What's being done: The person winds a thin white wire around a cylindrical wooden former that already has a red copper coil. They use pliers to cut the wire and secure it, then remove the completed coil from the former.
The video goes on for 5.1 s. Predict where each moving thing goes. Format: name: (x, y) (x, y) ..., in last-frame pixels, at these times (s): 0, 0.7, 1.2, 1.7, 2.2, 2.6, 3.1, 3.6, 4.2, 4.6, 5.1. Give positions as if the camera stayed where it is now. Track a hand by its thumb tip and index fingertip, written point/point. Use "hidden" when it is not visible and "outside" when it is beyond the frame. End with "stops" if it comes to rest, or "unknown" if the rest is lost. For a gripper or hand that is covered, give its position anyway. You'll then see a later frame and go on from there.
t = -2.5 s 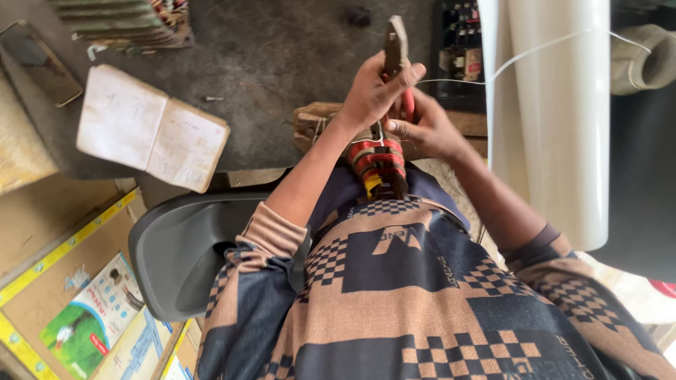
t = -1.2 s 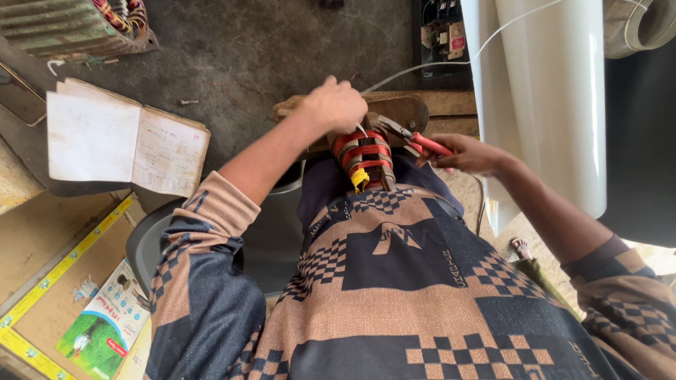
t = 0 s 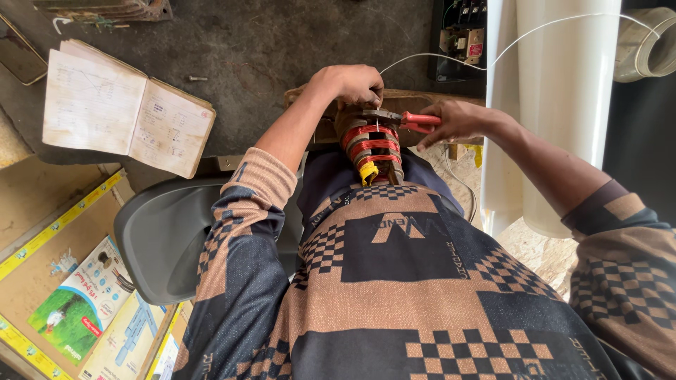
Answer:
red-handled pliers: (404, 119) (405, 118) (413, 119) (405, 118) (399, 117) (400, 107) (384, 82) (378, 74) stops
long thin white wire: (490, 68) (492, 65) (495, 62) (489, 62) (490, 63) (488, 64) (483, 60) (486, 39) (490, 33) (495, 36) (471, 49)
short bent white wire offcut: hidden hidden hidden hidden hidden hidden hidden (379, 61) (384, 58) (366, 56) (289, 10)
left hand: (376, 104)/(376, 104) (375, 101)/(378, 102) (373, 101)/(378, 101) (371, 98)/(374, 98) (369, 97)/(371, 98) (368, 83)/(369, 85) (343, 57)/(344, 54) (365, 56)/(372, 55) (380, 58)/(387, 56) (372, 64)/(376, 66) (322, 81)/(315, 70)
right hand: (422, 148)/(420, 135) (419, 149)/(440, 142) (426, 141)/(431, 130) (423, 131)/(419, 130) (418, 134)/(414, 124) (416, 127)/(410, 121) (393, 92)/(398, 94) (371, 85)/(389, 37) (398, 98)/(424, 64) (386, 81)/(384, 74) (398, 119)/(400, 116)

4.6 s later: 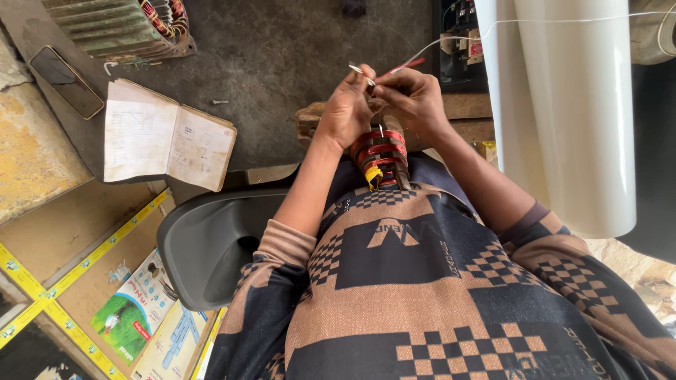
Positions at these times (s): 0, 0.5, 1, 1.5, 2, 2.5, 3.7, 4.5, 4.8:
long thin white wire: (481, 38) (461, 52) (459, 57) (458, 50) (458, 44) (462, 47) stops
short bent white wire offcut: (357, 70) (282, 35) stops
left hand: (362, 76)/(367, 78) (320, 96)/(313, 86) (360, 138)/(352, 137) (374, 133)/(370, 124) (329, 125)/(328, 120) (361, 148)/(360, 137) (384, 145)/(384, 142) stops
right hand: (377, 91)/(375, 85) (395, 126)/(397, 124) (381, 142)/(377, 140) (384, 120)/(378, 116) (379, 130)/(377, 126) (376, 142)/(378, 146) (382, 130)/(384, 129) (383, 135)/(389, 127) (385, 137)/(390, 130)

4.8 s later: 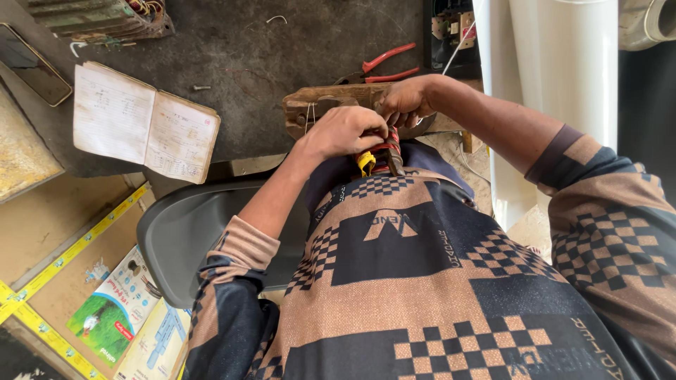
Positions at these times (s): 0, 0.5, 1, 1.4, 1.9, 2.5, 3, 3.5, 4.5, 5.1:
left hand: (379, 140)/(382, 133) (380, 143)/(384, 138) (374, 145)/(373, 139) (373, 143)/(373, 130) (376, 137)/(368, 130) (370, 121)/(365, 122) (364, 114)/(359, 120) (361, 113)/(357, 118) (386, 147)/(378, 143) (376, 135)/(375, 130)
right hand: (381, 127)/(387, 121) (381, 127)/(385, 120) (380, 132)/(387, 126) (381, 132)/(387, 128) (380, 129)/(383, 130) (378, 123)/(381, 116) (379, 139)/(372, 128) (381, 142)/(371, 136) (377, 122)/(384, 119) (383, 124)/(380, 118)

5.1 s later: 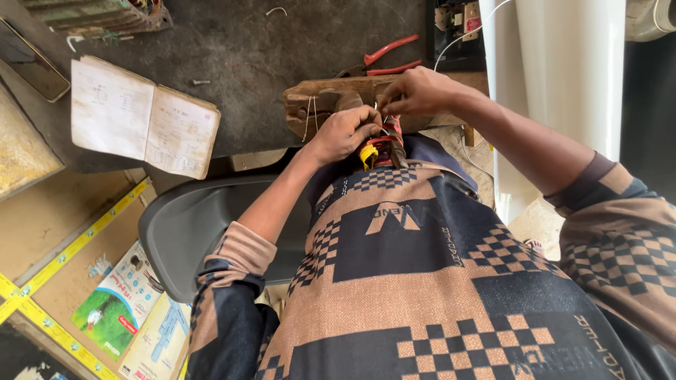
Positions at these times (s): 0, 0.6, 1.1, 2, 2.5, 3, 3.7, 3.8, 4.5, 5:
long thin white wire: (475, 30) (482, 39) (486, 65) (490, 85) (513, 85) (511, 80) (491, 81) stops
left hand: (378, 128)/(377, 123) (374, 124)/(378, 110) (373, 123)/(372, 109) (369, 116)/(366, 114) (377, 105)/(376, 106) (380, 116)/(383, 121) (377, 107)/(378, 111) (375, 104)/(374, 109) (370, 129)/(374, 111) (374, 119)/(374, 119)
right hand: (385, 117)/(382, 111) (372, 124)/(369, 119) (378, 114)/(387, 106) (384, 115)/(392, 118) (385, 111)/(380, 130) (382, 122)/(387, 139) (370, 110)/(384, 101) (378, 120)/(386, 105) (381, 107)/(387, 108) (381, 107)/(387, 109)

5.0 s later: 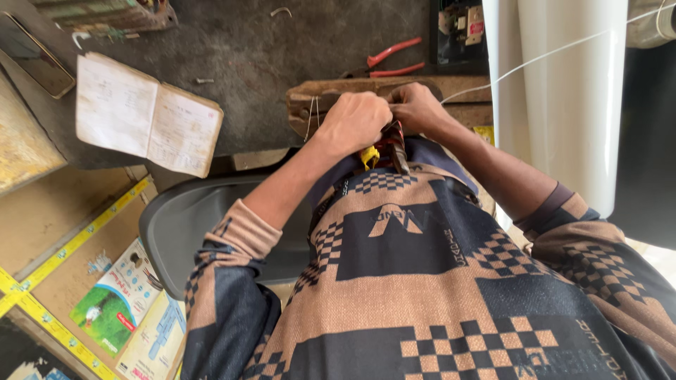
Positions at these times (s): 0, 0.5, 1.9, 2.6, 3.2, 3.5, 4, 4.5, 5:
left hand: (377, 122)/(377, 122) (385, 123)/(383, 120) (366, 120)/(362, 110) (366, 119)/(362, 112) (363, 119)/(366, 109) (368, 121)/(369, 111) (369, 124)/(363, 124) (369, 143)/(365, 140) (349, 106)/(345, 105)
right hand: (384, 110)/(390, 111) (386, 106)/(388, 102) (380, 120)/(384, 108) (373, 127)/(374, 121) (377, 121)/(386, 114) (377, 116)/(387, 113) (379, 117)/(389, 118) (381, 113)/(397, 109) (389, 59)/(381, 49)

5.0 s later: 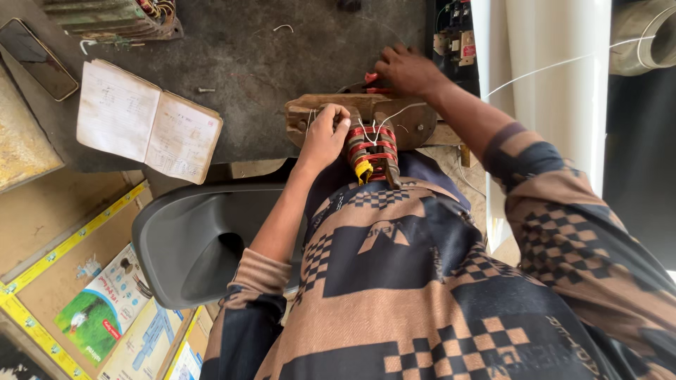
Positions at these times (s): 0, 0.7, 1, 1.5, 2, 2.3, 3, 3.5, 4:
red-handled pliers: (373, 83) (386, 36) (430, 11) (430, 138) (411, 140) (397, 134) stops
long thin white wire: (490, 94) (511, 77) (516, 65) (483, 87) (480, 90) (483, 88) stops
left hand: (349, 116)/(345, 115) (365, 134)/(391, 126) (365, 134)/(380, 133) (367, 120)/(356, 126) (370, 115)/(369, 113) (371, 111)/(370, 110) stops
right hand: (389, 73)/(382, 63) (399, 57)/(405, 39) (440, 43)/(422, 15) (447, 167)/(432, 151) (433, 162)/(422, 149) (426, 152)/(413, 143) (420, 144)/(412, 135) (422, 140)/(414, 139) (421, 151)/(421, 133)

